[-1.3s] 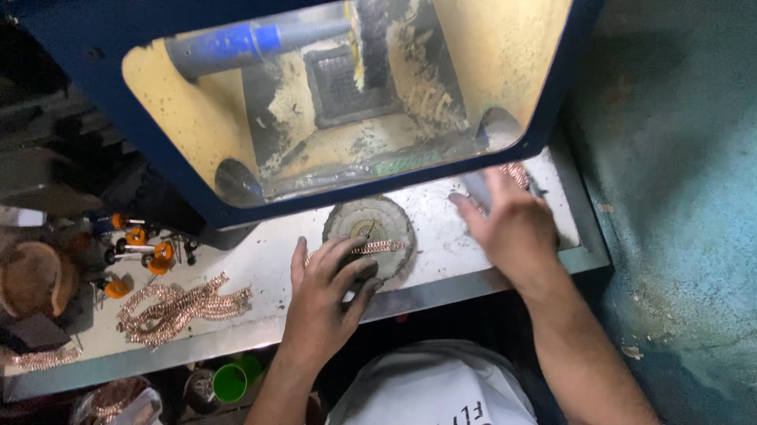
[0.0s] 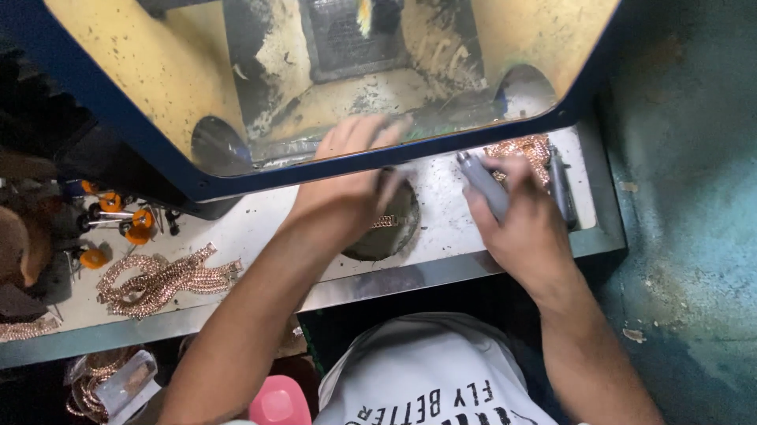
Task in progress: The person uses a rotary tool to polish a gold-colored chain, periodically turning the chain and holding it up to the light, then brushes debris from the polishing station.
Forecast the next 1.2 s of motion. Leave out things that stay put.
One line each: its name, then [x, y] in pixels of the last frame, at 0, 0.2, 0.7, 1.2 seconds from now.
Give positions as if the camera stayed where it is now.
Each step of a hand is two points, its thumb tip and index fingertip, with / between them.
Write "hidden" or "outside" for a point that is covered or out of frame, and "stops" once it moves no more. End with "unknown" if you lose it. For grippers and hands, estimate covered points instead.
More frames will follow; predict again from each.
gray rotary tool handpiece: [486, 188] [474, 218] [454, 230] [447, 234]
left hand: [395, 178]/[397, 144] [381, 233]/[390, 213] [379, 219]/[387, 206] [382, 218]/[383, 206]
right hand: [467, 193]/[490, 167] [457, 229]/[478, 202] [438, 240]/[452, 215] [434, 241]/[441, 215]

